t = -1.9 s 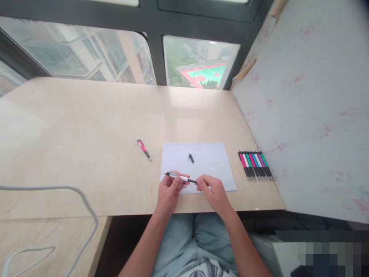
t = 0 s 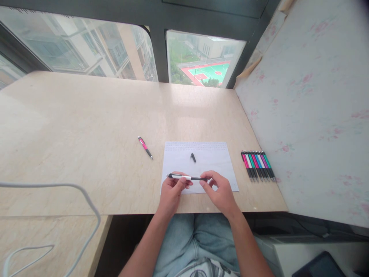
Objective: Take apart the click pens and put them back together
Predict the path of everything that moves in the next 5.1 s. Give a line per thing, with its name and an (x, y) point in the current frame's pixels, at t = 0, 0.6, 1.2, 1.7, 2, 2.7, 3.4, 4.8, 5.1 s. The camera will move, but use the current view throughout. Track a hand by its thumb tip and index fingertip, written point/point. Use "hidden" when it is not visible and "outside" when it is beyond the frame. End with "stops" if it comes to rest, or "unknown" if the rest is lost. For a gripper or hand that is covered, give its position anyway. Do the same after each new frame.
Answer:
white pen barrel with black clip: (180, 177) (178, 176) (176, 175) (172, 174) (174, 175) (176, 175) (180, 177) (180, 177) (177, 175)
black pen grip section: (198, 178) (200, 179) (208, 178) (213, 177) (208, 168) (196, 158) stops
thin ink refill: hidden hidden (194, 177) (189, 175) (192, 176) (194, 177) (198, 181) (197, 181) (207, 184)
left hand: (186, 178)/(186, 177) (183, 176)/(184, 176) (181, 175)/(182, 175) (175, 175)/(176, 174) (178, 175)/(179, 174) (181, 176)/(182, 175) (186, 178)/(186, 177) (186, 178)/(186, 176) (184, 176)/(183, 175)
right hand: (201, 181)/(200, 177) (205, 181)/(203, 181) (214, 181)/(212, 181) (217, 181)/(216, 178) (212, 170)/(210, 169) (207, 171)/(200, 176) (204, 183)/(202, 186) (201, 180)/(198, 186) (214, 187)/(211, 189)

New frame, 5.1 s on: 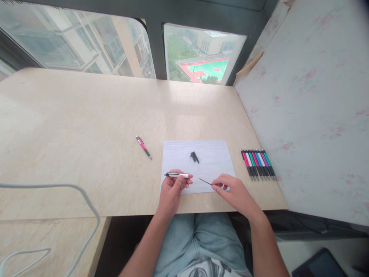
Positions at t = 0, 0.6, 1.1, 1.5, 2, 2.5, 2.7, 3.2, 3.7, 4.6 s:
white pen barrel with black clip: (177, 175) (178, 175) (180, 177) (183, 178) (188, 177) (183, 174) (183, 174) (184, 176) (191, 174) (208, 158)
thin ink refill: (208, 183) (202, 158) stops
left hand: (184, 176)/(183, 175) (183, 176)/(183, 174) (186, 178)/(187, 177) (190, 180)/(190, 179) (193, 179)/(189, 175) (186, 175)/(184, 172) (187, 176)/(185, 173) (188, 178)/(186, 175) (192, 180)/(190, 172) (193, 180)/(193, 177)
right hand: (215, 186)/(212, 189) (207, 163)/(206, 164) (203, 174)/(202, 184) (196, 180)/(194, 182) (200, 181)/(196, 181) (207, 173)/(205, 172) (211, 161)/(209, 163) (206, 158)/(203, 157) (196, 186)/(192, 182) (212, 164)/(210, 163)

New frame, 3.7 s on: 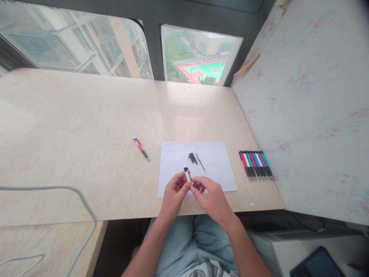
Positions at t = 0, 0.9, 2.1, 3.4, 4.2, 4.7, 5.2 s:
white pen barrel with black clip: (189, 176) (206, 159) (204, 160) (192, 178) (186, 178) stops
left hand: (190, 182)/(188, 174) (191, 182)/(191, 179) (191, 186)/(193, 185) (195, 180)/(196, 178) (189, 181)/(189, 178) stops
right hand: (194, 188)/(190, 184) (210, 166)/(208, 164) (216, 179)/(211, 185) (205, 183)/(201, 181) (202, 160)/(198, 160) (205, 159)/(200, 159) (206, 173)/(203, 173)

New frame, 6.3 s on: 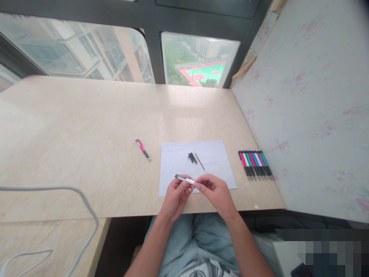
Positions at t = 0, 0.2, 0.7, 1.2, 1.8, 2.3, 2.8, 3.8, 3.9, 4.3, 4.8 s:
black pen grip section: (194, 158) (194, 158) (194, 158) (194, 158) (194, 158) (194, 158) (194, 158) (193, 158) (193, 158) (195, 156) (203, 162)
thin ink refill: (200, 162) (200, 162) (201, 162) (206, 165) (206, 185) (205, 186) (202, 185) (198, 183) stops
right hand: (196, 185)/(195, 184) (198, 183)/(197, 183) (205, 169)/(204, 163) (213, 173)/(210, 171) (217, 189)/(215, 192) (213, 188)/(211, 192) (209, 186)/(209, 194) (200, 166)/(198, 166) (198, 164)/(197, 164) (200, 162)/(199, 163) (207, 167)/(205, 166)

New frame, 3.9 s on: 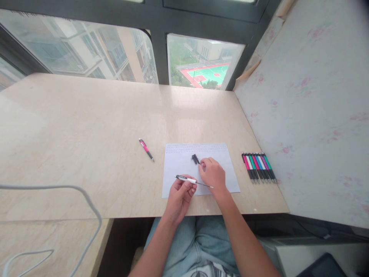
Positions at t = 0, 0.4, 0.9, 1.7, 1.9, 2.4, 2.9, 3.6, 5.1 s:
black pen grip section: (197, 159) (199, 157) (207, 164) (207, 165) (207, 162) (204, 165) (204, 158) (213, 151) (213, 151)
right hand: (202, 166)/(201, 166) (204, 163)/(203, 164) (211, 169)/(209, 168) (213, 169)/(211, 169) (213, 166)/(210, 165) (208, 170)/(207, 170) (207, 162)/(206, 161) (204, 160)/(201, 162) (215, 190)/(213, 179)

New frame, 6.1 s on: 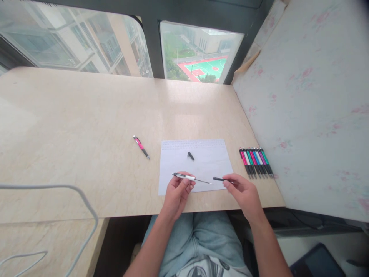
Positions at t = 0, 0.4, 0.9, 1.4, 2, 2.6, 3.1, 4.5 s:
black pen grip section: (220, 179) (219, 185) (205, 182) stops
right hand: (224, 182)/(223, 180) (224, 187)/(222, 186) (211, 185)/(208, 184) (209, 184)/(206, 183) (210, 182)/(212, 196) (211, 183)/(208, 187) (209, 182)/(208, 189) (209, 183)/(208, 191)

